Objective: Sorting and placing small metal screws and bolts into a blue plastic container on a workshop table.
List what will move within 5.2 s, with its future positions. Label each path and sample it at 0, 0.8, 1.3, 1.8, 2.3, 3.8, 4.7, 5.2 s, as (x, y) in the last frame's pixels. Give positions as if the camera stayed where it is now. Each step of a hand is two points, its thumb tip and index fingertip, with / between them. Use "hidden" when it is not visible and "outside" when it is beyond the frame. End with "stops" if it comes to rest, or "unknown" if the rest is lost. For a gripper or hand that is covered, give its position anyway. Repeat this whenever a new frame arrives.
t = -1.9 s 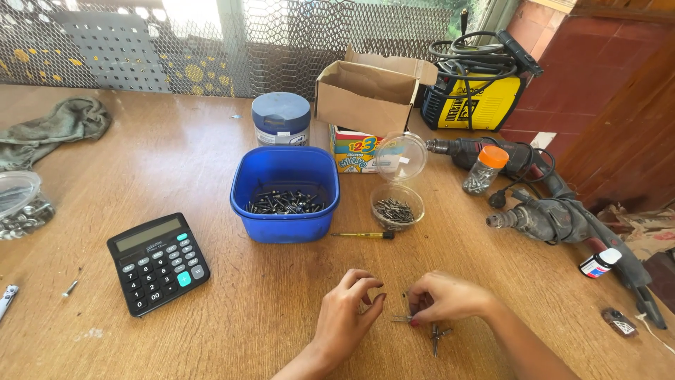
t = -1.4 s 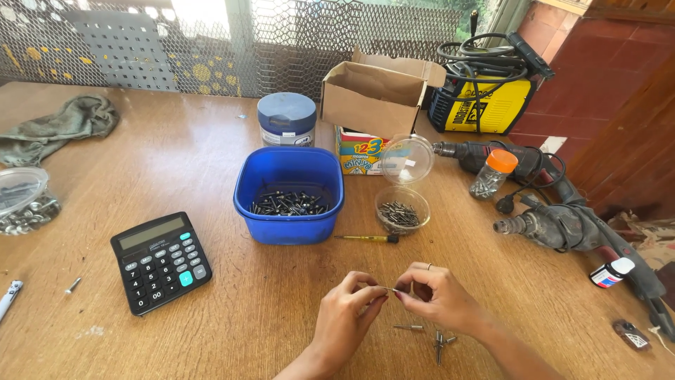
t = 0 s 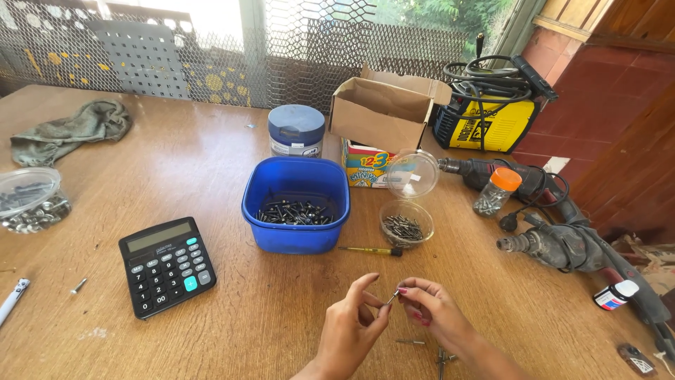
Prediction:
small metal rivet: (393, 298) (430, 247) (421, 230) hidden hidden hidden hidden hidden
small metal rivet: (411, 341) (411, 341) (411, 341) (410, 343) (400, 301) (388, 300) (398, 225) hidden
left hand: (386, 311)/(378, 277) (396, 319)/(393, 298) (391, 321)/(390, 310) (391, 319)/(390, 310) (387, 313)/(383, 301) (389, 305)/(391, 301) (389, 310)/(385, 296) (387, 312)/(385, 298)
right hand: (401, 291)/(398, 291) (436, 250)/(432, 251) (416, 235)/(419, 234) (419, 353)/(418, 344) (398, 307)/(398, 301) (392, 309)/(386, 306) (399, 230)/(399, 227) (454, 370)/(435, 337)

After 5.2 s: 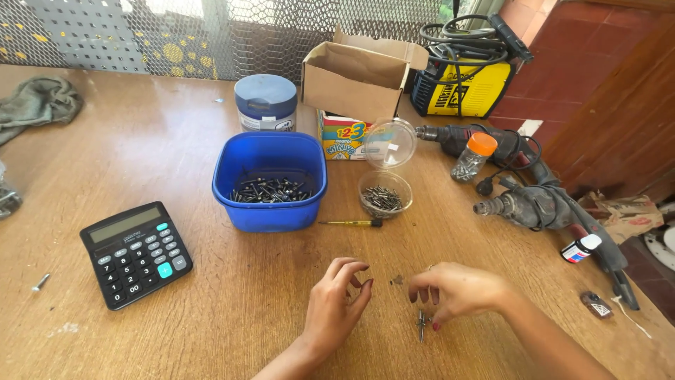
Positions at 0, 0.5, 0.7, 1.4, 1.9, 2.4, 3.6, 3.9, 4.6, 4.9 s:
small metal rivet: (426, 320) (380, 287) (375, 279) (384, 271) (373, 270) (373, 271) (370, 272) (367, 270) (368, 280) (396, 211)
small metal rivet: (421, 319) (376, 289) (372, 283) stops
small metal rivet: (421, 329) (376, 298) (370, 294) stops
left hand: (369, 283)/(367, 270) (368, 283)/(365, 267) (367, 278)/(365, 266) (379, 282)/(377, 278) (370, 277)/(370, 272) (369, 277)/(371, 273) (365, 275)/(364, 272) stops
right hand: (435, 331)/(416, 302) (384, 293)/(379, 289) (379, 288)/(375, 284) (383, 279)/(383, 272) (394, 273)/(380, 263) (391, 278)/(380, 263) (386, 277)/(383, 273) (380, 283)/(375, 280) (372, 292)/(368, 289) (402, 234)/(402, 233)

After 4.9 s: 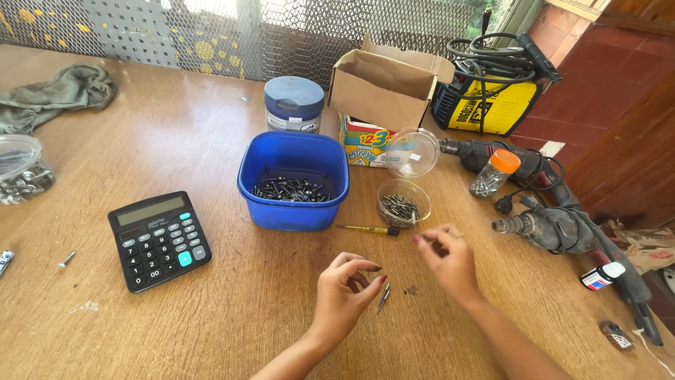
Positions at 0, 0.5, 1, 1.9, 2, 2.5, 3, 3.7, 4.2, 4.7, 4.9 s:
small metal rivet: (386, 289) (386, 289) (387, 286) (381, 273) (380, 268) (376, 263) (375, 264) (377, 268) (391, 249) (425, 217) hidden
left hand: (385, 278)/(380, 272) (377, 284)/(375, 276) (378, 284)/(376, 275) (385, 281)/(382, 276) (381, 276)/(380, 271) (379, 272)/(378, 265) (371, 261)/(370, 260) (364, 262)/(369, 262) (365, 264)/(371, 267) (377, 306)/(374, 307) (382, 307)/(374, 306)
right hand: (418, 243)/(418, 242) (416, 214)/(417, 207) (393, 285)/(386, 283) (388, 274)/(383, 273) (390, 268)/(384, 267) (376, 280)/(369, 277) (378, 280)/(380, 279) (385, 280)/(389, 272) (402, 262)/(405, 256) (424, 223)/(423, 220) (412, 215)/(412, 213)

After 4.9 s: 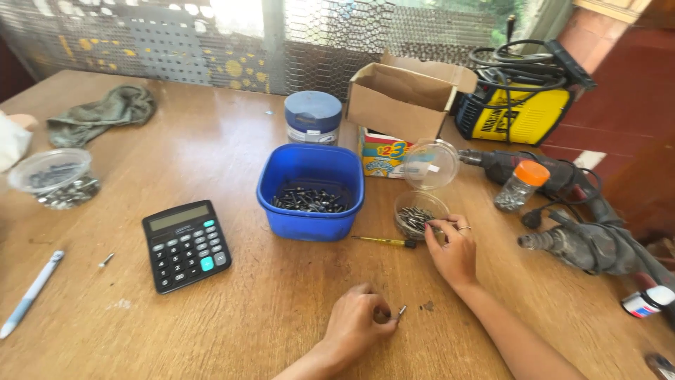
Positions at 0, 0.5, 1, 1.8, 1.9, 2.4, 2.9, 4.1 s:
small metal rivet: (400, 313) (382, 298) (371, 261) (152, 337) (110, 356) outside outside outside
left hand: (394, 321)/(386, 320) (376, 305)/(379, 299) (373, 270)/(370, 265) (190, 331)/(185, 329) (155, 347)/(151, 346) outside outside outside
right hand: (428, 227)/(428, 225) (413, 246)/(413, 237) (377, 280)/(371, 279) (195, 351)/(186, 345) (172, 363)/(159, 359) outside outside outside

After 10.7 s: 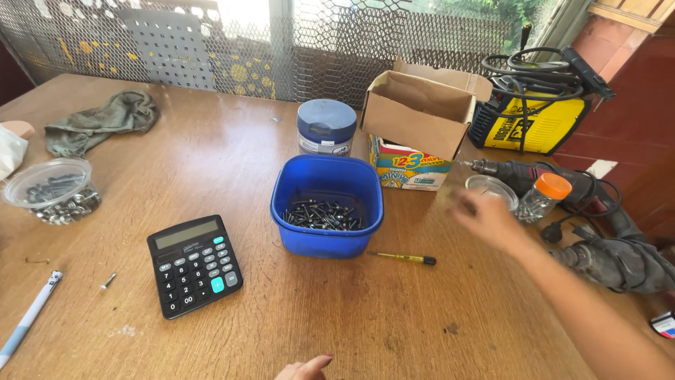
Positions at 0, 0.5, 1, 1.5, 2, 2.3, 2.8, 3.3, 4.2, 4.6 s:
small yellow screwdriver: (404, 256) (415, 235) (449, 218) (533, 266) hidden hidden hidden hidden hidden hidden
silver bolts: hidden hidden hidden hidden hidden hidden hidden hidden (189, 286) outside
left hand: outside/(332, 355) (337, 370)/(331, 352) (331, 361)/(320, 347) (257, 343)/(258, 333) (309, 279)/(301, 261) (339, 194)/(335, 178) (321, 209)/(326, 203) (320, 207)/(328, 208) (210, 306)/(209, 289) outside
right hand: (449, 212)/(450, 199) (433, 244)/(431, 234) (465, 222)/(462, 209) (430, 229)/(426, 214) (385, 241)/(386, 221) (350, 239)/(355, 224) (345, 245)/(348, 224) (344, 237)/(351, 221) (329, 251)/(324, 234) outside

